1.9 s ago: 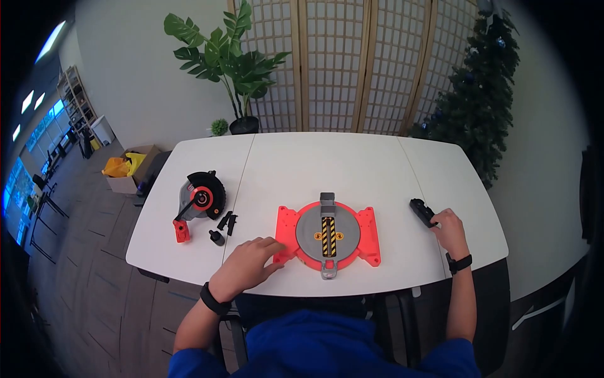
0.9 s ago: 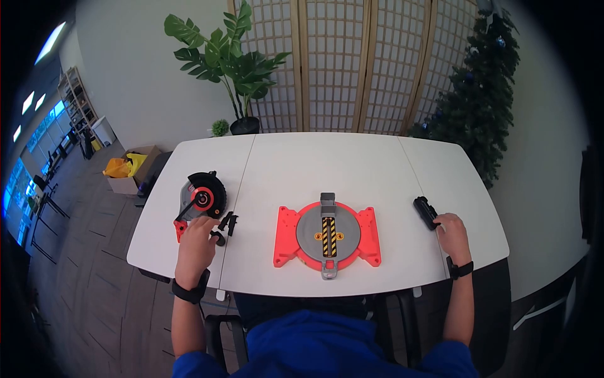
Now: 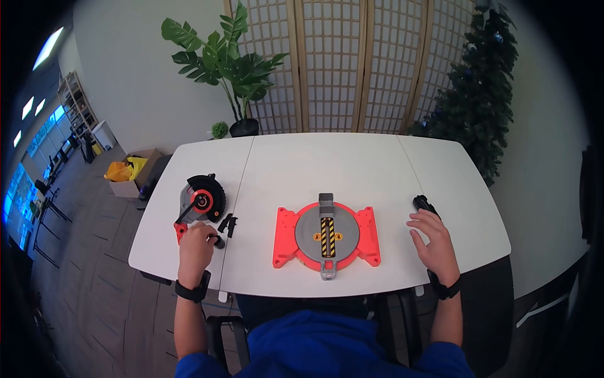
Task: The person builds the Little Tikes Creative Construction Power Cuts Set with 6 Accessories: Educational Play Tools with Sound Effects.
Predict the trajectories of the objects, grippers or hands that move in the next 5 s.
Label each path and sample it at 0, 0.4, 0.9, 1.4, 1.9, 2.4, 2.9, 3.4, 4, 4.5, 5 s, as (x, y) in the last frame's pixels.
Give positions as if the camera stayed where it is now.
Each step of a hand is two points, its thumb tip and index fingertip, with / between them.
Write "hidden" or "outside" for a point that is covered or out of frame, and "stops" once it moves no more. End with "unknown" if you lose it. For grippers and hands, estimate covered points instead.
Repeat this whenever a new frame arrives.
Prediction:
orange saw base with gray turntable: (327, 235) (327, 235) (327, 235) (328, 235) (327, 236) (318, 226) (313, 224) stops
black screw-in knob: (218, 242) (278, 247) (335, 268) (355, 252) (359, 247) (365, 250) (362, 257) (359, 265) stops
left hand: (214, 237)/(213, 233) (264, 247)/(266, 237) (322, 272)/(330, 252) (295, 242)/(295, 211) (291, 257)/(291, 213) (294, 260)/(279, 217) (298, 260)/(274, 220) (289, 266)/(283, 239) (285, 265)/(281, 244) (289, 268)/(286, 247) (292, 269)/(288, 252)
right hand: (413, 230)/(411, 223) (379, 239)/(376, 228) (329, 279)/(330, 254) (352, 261)/(350, 241) (362, 254)/(356, 237) (362, 258)/(361, 241) (360, 266)/(359, 251) (358, 271)/(353, 259) (354, 271)/(352, 257) stops

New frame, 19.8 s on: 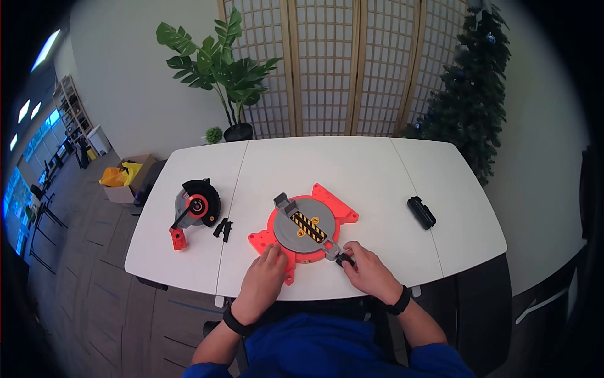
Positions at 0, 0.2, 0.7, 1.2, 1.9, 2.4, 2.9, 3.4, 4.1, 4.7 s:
right hand: (343, 264)/(347, 248) (340, 266)/(344, 246) (341, 266)/(344, 247) (341, 267)/(342, 248) (341, 265)/(342, 246) (341, 266)/(341, 245) (342, 266)/(342, 245) (343, 264)/(342, 246) (343, 261)/(344, 248) (347, 236)/(345, 213)

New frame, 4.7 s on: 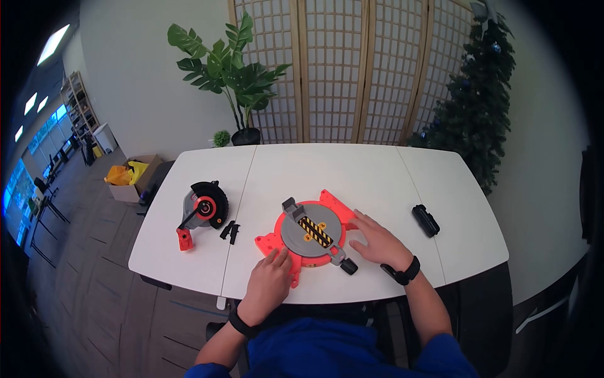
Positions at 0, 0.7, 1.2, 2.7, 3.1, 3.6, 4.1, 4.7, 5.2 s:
orange saw base with gray turntable: (311, 231) (313, 232) (314, 234) (321, 244) stops
left hand: (291, 274)/(288, 256) (289, 274)/(286, 256) (281, 273)/(285, 255) (279, 272)/(284, 257) (284, 275)/(284, 253) (281, 275)/(286, 247) (257, 253)/(255, 232) (234, 247)/(230, 236) (230, 242)/(225, 239)
right hand: (352, 242)/(351, 219) (352, 240)/(350, 218) (355, 242)/(354, 224) (360, 255)/(364, 238) (359, 259)/(365, 241) (360, 259)/(367, 244) (360, 259)/(368, 244) (366, 256)/(372, 248) (366, 257)/(372, 249)

